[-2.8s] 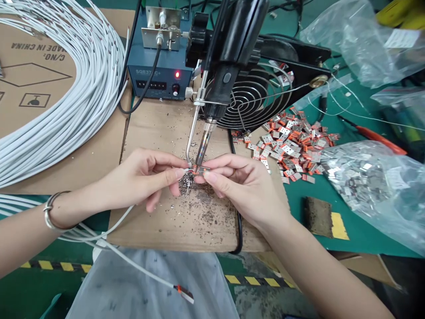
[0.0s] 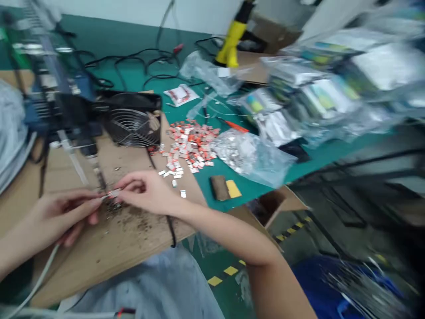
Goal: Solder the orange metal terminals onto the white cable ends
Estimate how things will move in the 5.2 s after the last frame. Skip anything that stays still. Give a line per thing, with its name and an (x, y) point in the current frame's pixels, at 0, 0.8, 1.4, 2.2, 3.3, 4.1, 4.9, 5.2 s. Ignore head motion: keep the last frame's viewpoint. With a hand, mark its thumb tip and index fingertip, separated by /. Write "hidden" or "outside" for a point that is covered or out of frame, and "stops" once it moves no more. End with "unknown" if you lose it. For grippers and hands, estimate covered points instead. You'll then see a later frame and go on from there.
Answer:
white cable: (50, 259) (55, 270) (54, 271) (52, 271) (52, 276) stops
left hand: (103, 200)/(107, 203) (105, 200)/(109, 207) stops

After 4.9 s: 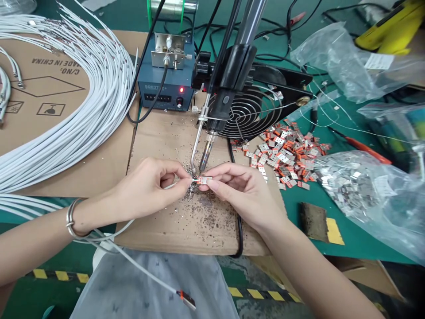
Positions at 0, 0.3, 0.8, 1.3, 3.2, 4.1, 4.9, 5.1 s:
white cable: (127, 225) (127, 224) (127, 225) (129, 223) hidden (190, 258) (183, 246) (183, 252)

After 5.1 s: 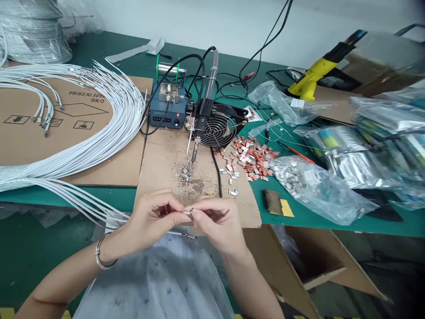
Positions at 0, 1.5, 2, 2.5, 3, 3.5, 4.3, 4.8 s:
white cable: (186, 214) hidden hidden (158, 221) (173, 210) (175, 214) (169, 210) (157, 221)

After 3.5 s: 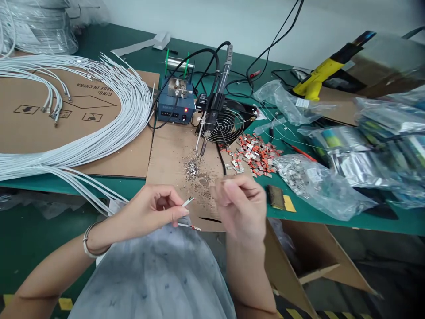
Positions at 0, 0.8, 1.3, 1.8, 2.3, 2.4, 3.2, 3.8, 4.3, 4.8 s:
white cable: (185, 205) (193, 203) (181, 211) (169, 209) (165, 223) (165, 223) (183, 198) (180, 199) (181, 193) (196, 198)
orange-handled scissors: (300, 152) (300, 152) (309, 149) (271, 175) (208, 218) (208, 218) (207, 218) (201, 222) (265, 206) (330, 172)
left hand: (191, 209)/(180, 214) (192, 214)/(183, 214) (197, 193)/(187, 199) (193, 184)/(187, 185) (187, 196)/(196, 192) (187, 197)/(196, 193) (188, 199)/(191, 199) (204, 208)/(168, 212) (200, 195)/(185, 203) (198, 201)/(197, 205)
right hand: (212, 188)/(215, 196) (204, 210)/(203, 204) (338, 130)/(331, 131) unknown

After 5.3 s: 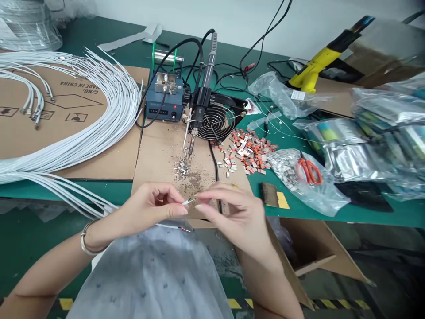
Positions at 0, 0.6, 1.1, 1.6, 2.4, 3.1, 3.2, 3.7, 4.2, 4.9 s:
white cable: (185, 203) (184, 205) (155, 217) (166, 210) (164, 216) (168, 205) (170, 206) (181, 205) stops
orange-handled scissors: (308, 168) (308, 168) (311, 167) (233, 227) (207, 236) (344, 174) (340, 158) (307, 167) stops
left hand: (191, 210)/(183, 212) (192, 211)/(178, 215) (177, 206)/(170, 206) (174, 210)/(175, 214) (174, 214)/(175, 219) (173, 207)/(163, 212) (176, 207)/(167, 212) (185, 211)/(177, 213) (187, 212)/(182, 215) (186, 213)/(178, 213)
right hand: (200, 201)/(197, 198) (182, 206)/(187, 213) (300, 148)/(311, 159) (216, 230)/(215, 219) (202, 244)/(198, 237) (322, 172)/(327, 179) (324, 164)/(332, 165) (238, 178)/(237, 177) (187, 206)/(188, 209) (185, 209)/(186, 207)

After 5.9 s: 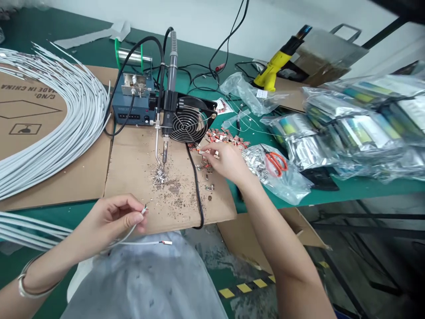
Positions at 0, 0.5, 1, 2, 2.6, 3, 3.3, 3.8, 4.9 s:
white cable: (126, 236) (126, 231) (126, 231) (119, 205) (120, 202) stops
orange metal terminal: hidden hidden (196, 155) (167, 170) stops
left hand: (143, 215)/(141, 220) (144, 208)/(142, 213) (146, 208)/(142, 213) (160, 175)/(163, 178) stops
right hand: (207, 154)/(202, 152) (201, 152)/(192, 148) (202, 156)/(196, 157) (164, 171)/(166, 169) (166, 170)/(166, 168) (167, 168)/(167, 167) stops

